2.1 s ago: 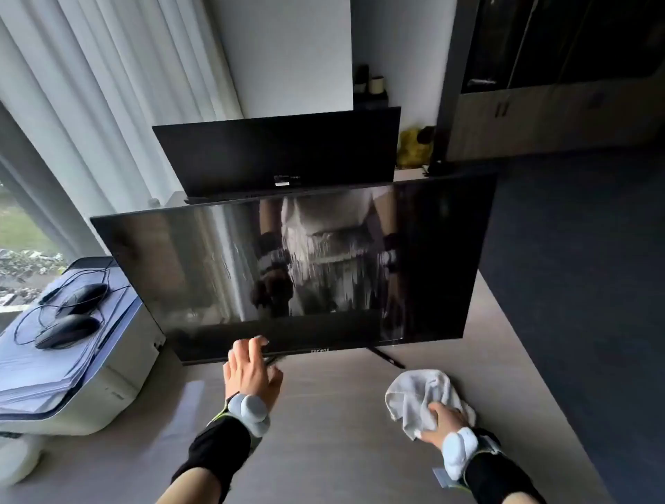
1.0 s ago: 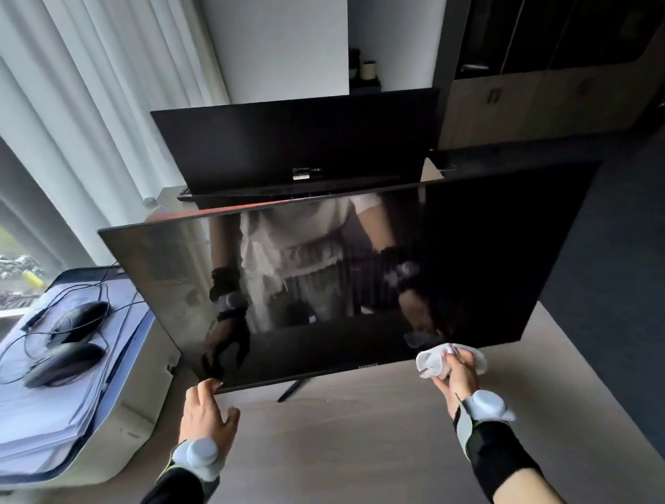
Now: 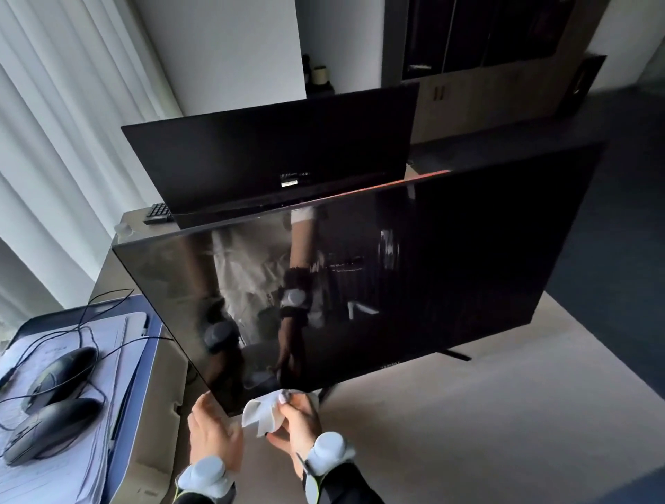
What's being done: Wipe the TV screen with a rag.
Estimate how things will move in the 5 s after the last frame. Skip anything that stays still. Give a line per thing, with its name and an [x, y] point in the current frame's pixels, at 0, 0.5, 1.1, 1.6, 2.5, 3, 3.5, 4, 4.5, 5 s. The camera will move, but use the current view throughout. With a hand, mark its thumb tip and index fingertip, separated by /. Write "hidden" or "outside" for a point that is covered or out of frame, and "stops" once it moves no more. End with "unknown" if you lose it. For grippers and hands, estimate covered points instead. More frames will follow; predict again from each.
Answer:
white rag: [270, 412] [406, 363] [423, 375] [291, 448] [216, 391] [397, 316] [222, 379] [446, 274] [439, 266] [211, 341]
left hand: [242, 420]/[220, 407] [247, 410]/[221, 391] [244, 417]/[229, 411] [239, 417]/[225, 392] [231, 409]/[230, 404] [204, 357]/[202, 344] [203, 366]/[194, 347] [203, 375]/[189, 350] [179, 338]/[161, 308] [175, 335]/[169, 311]
right hand: [278, 397]/[279, 396] [413, 350]/[411, 348] [418, 383]/[419, 379] [292, 413]/[287, 467] [237, 387]/[236, 380] [417, 303]/[411, 301] [232, 367]/[233, 354] [474, 264]/[471, 266] [465, 260]/[456, 255] [244, 336]/[226, 325]

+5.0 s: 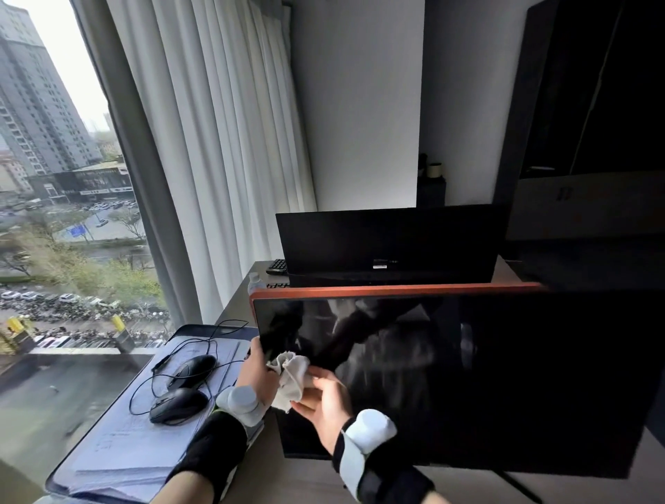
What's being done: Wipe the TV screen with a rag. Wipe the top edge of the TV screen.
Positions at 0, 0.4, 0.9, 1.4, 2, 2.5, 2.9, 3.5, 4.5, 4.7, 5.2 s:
white rag: [289, 378] [299, 363] [529, 354] [515, 347] [276, 345] [377, 337] [576, 343] [435, 342] [327, 298] [399, 299] [633, 306]
left hand: [267, 366]/[268, 347] [263, 363]/[268, 348] [265, 373]/[268, 345] [267, 372]/[259, 355] [273, 366]/[271, 354] [265, 371]/[272, 355] [260, 382]/[262, 377] [266, 384]/[268, 370] [260, 349]/[266, 333] [267, 322]/[263, 309] [268, 292]/[266, 294]
right hand: [311, 383]/[302, 370] [333, 367]/[319, 355] [572, 352]/[556, 347] [539, 345]/[526, 340] [289, 342]/[299, 352] [393, 333]/[402, 343] [602, 340]/[592, 344] [452, 338]/[445, 347] [349, 303]/[347, 305] [423, 306]/[420, 306] [625, 296]/outside

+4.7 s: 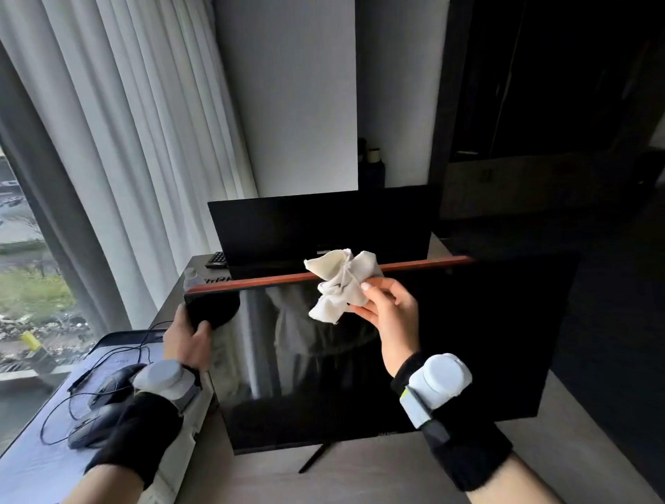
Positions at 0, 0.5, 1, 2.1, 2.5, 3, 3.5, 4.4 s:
white rag: [342, 282] [540, 269] [502, 250] [199, 299] [253, 292] [419, 271] [501, 262] [262, 291]
left hand: [205, 319]/[199, 306] [202, 287]/[201, 289] [211, 285]/[209, 298] [181, 288]/[192, 291] [229, 289]/[227, 272] [261, 327]/[262, 288] [259, 326]/[259, 287] [257, 332]/[252, 257]
right hand: [365, 286]/[362, 287] [534, 260]/[568, 259] [497, 259]/[499, 246] [198, 305]/[213, 279] [256, 300]/[267, 277] [420, 280]/[425, 257] [498, 271]/[499, 254] [259, 298]/[269, 281]

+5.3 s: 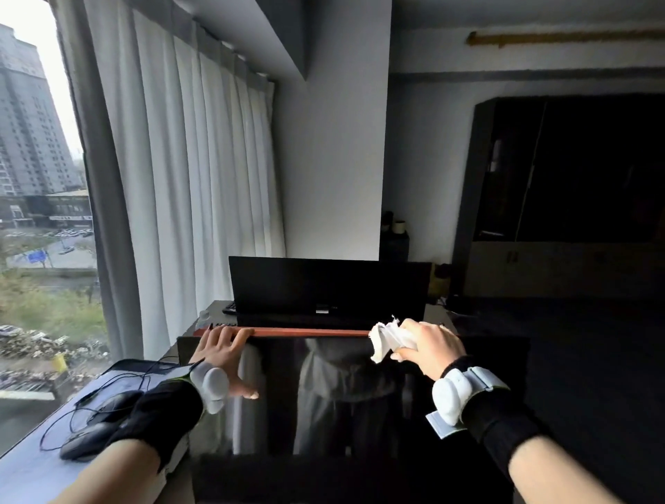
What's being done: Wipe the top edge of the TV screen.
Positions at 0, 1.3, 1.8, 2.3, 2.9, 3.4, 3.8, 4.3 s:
white rag: [391, 339] [257, 342] [270, 342] [368, 341] [473, 346] [435, 344] [351, 344] [257, 344]
left hand: [261, 390]/[253, 326] [244, 409]/[246, 338] [239, 412]/[249, 341] [250, 396]/[245, 341] [243, 403]/[237, 343] [250, 393]/[242, 341] [250, 388]/[247, 332] [249, 371]/[253, 307]
right hand: [393, 351]/[404, 330] [256, 349]/[272, 314] [282, 347]/[290, 331] [377, 349]/[386, 329] [480, 354]/[483, 333] [437, 350]/[444, 340] [353, 351]/[366, 345] [266, 354]/[275, 346]

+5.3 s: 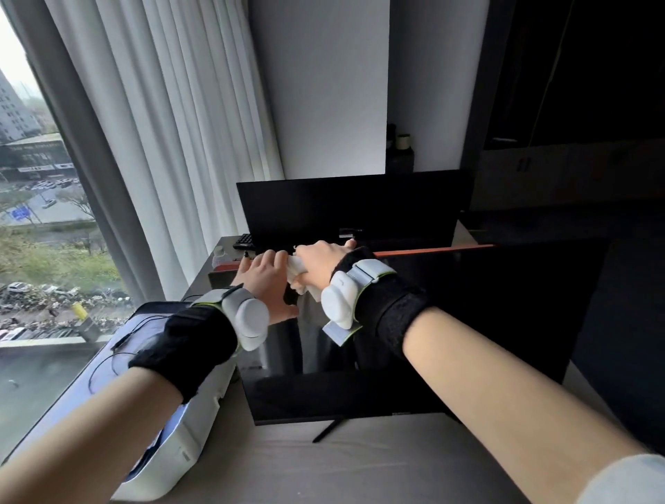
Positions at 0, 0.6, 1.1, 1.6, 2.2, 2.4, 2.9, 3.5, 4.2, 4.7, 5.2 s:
white rag: [298, 272] [514, 255] [573, 252] [485, 258] [336, 264] [302, 263] [286, 261] [306, 268] [404, 260] [484, 253] [464, 239]
left hand: [300, 307]/[286, 259] [511, 287]/[491, 243] [559, 262]/[545, 229] [484, 280]/[459, 242] [342, 283]/[323, 254] [310, 283]/[292, 255] [295, 285]/[275, 252] [318, 295]/[290, 251] [318, 306]/[287, 253] [332, 295]/[293, 255] [318, 305]/[281, 269]
right hand: [295, 280]/[302, 268] [512, 263]/[508, 250] [566, 258]/[560, 247] [477, 261]/[483, 249] [332, 269]/[339, 254] [300, 270]/[307, 254] [278, 270]/[288, 248] [297, 274]/[306, 252] [418, 270]/[420, 244] [496, 264]/[507, 246] [475, 252]/[482, 235]

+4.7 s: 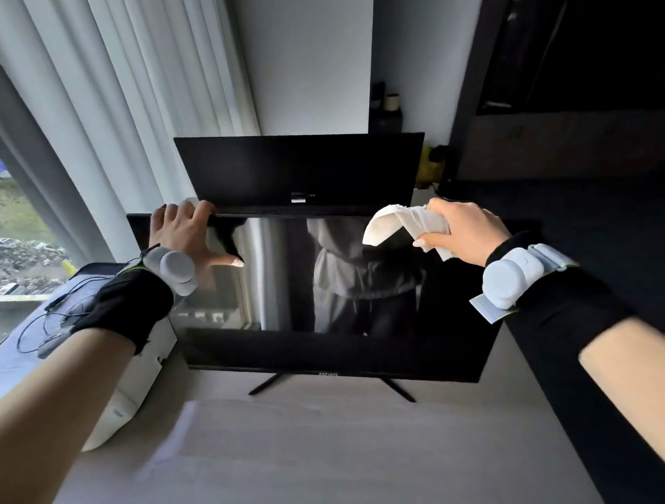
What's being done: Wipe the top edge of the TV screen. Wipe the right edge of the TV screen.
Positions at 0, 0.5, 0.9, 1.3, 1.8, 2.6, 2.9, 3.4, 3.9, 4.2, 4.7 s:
white rag: [405, 224] [389, 209] [407, 225] [404, 224] [406, 223] [251, 225] [280, 221] [433, 226] [244, 311] [290, 288] [356, 268]
left hand: [247, 262]/[211, 219] [235, 273]/[196, 234] [246, 265]/[209, 225] [247, 264]/[209, 222] [250, 260]/[218, 216] [243, 269]/[211, 223] [241, 266]/[208, 223] [244, 265]/[209, 225] [239, 270]/[209, 225] [238, 267]/[209, 224] [249, 260]/[209, 226]
right hand: [414, 236]/[430, 218] [398, 222]/[407, 205] [411, 239]/[425, 216] [409, 235]/[427, 216] [413, 236]/[430, 216] [271, 237]/[280, 209] [314, 225]/[296, 186] [448, 260]/[451, 218] [272, 345]/[251, 301] [325, 314]/[303, 273] [375, 295]/[368, 257]

